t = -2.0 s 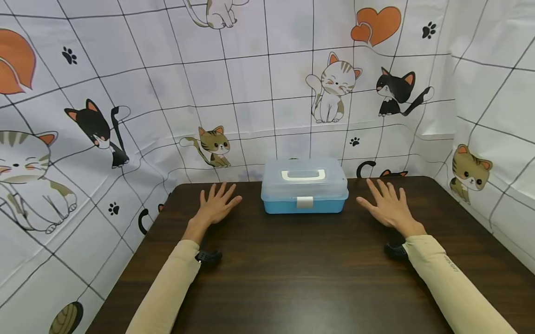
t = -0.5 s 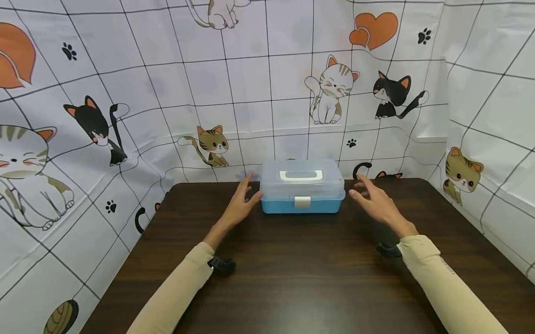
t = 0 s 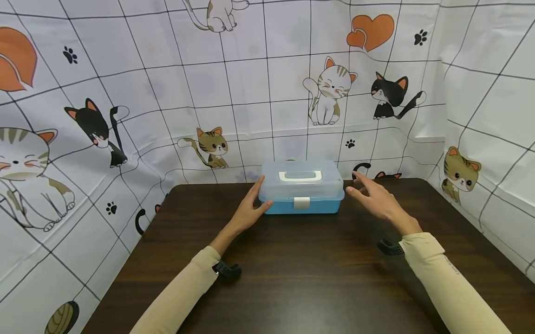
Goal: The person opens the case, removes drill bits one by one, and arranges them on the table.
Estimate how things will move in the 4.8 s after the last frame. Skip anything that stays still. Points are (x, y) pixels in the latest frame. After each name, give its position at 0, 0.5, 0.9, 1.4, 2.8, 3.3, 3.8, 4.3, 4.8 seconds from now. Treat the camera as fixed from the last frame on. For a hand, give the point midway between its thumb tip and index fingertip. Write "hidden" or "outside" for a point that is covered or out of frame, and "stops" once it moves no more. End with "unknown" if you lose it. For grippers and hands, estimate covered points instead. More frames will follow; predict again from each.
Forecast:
right hand: (347, 180) (348, 179) (334, 191) (317, 199) (303, 201) stops

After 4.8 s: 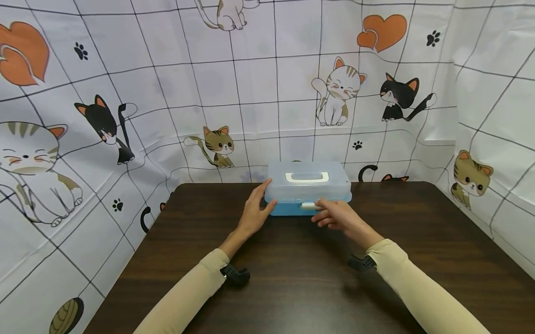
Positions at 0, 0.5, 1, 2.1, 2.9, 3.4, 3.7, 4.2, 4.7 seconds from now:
right hand: (312, 205) (312, 207) (312, 210) (313, 214) (310, 213) (311, 212) (317, 205) (335, 189) (335, 191)

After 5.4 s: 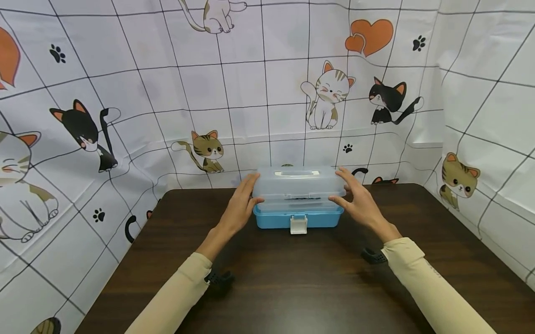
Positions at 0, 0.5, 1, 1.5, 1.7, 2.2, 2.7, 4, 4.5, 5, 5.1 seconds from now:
blue plastic case with clear lid: (298, 199) (298, 207) (298, 215) (290, 234) (289, 236) (298, 243) (300, 251) (306, 262) stops
left hand: (258, 187) (256, 183) (251, 177) (243, 169) (242, 168) (244, 174) (247, 182) (253, 199) (255, 205) (254, 207) (252, 202)
right hand: (329, 185) (331, 181) (335, 177) (332, 173) (334, 174) (337, 171) (335, 181) unknown

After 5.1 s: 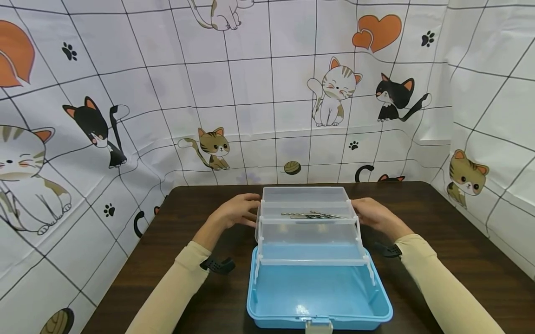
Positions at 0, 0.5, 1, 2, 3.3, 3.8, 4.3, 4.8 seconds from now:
short thin metal drill bit: hidden hidden hidden (323, 211) (325, 210) (325, 202) (324, 198) (328, 190)
left hand: (258, 198) (265, 192) (276, 206) unknown
right hand: (339, 204) (343, 183) (320, 208) (323, 214) (330, 212) (332, 205) (331, 199) (336, 189)

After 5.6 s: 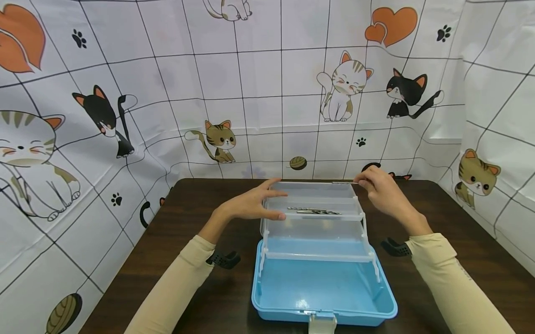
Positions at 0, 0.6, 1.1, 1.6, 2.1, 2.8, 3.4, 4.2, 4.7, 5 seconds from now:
short thin metal drill bit: (346, 183) (364, 184) (372, 197) (377, 205) (380, 206) (383, 203) stops
right hand: (353, 182) (367, 184) (375, 197) (379, 205) (382, 204) (382, 202) (383, 201) (375, 176) (349, 179) (331, 199)

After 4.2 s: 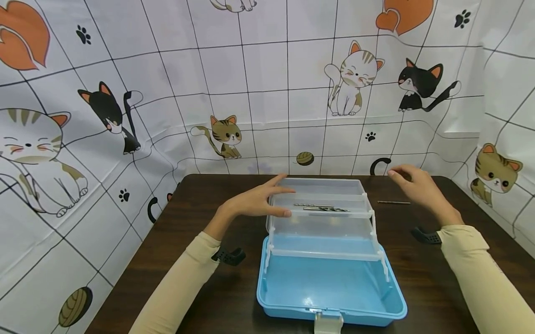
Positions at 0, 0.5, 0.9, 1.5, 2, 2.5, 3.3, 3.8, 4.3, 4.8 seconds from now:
long dark metal drill bit: hidden hidden (324, 210) (323, 209) (328, 208) (326, 206) (325, 202) (330, 195) (341, 182) (358, 173)
right hand: (385, 172) (357, 176) (339, 196) (332, 208) (338, 207) (337, 205) (337, 197) (345, 190) (356, 179) (370, 171)

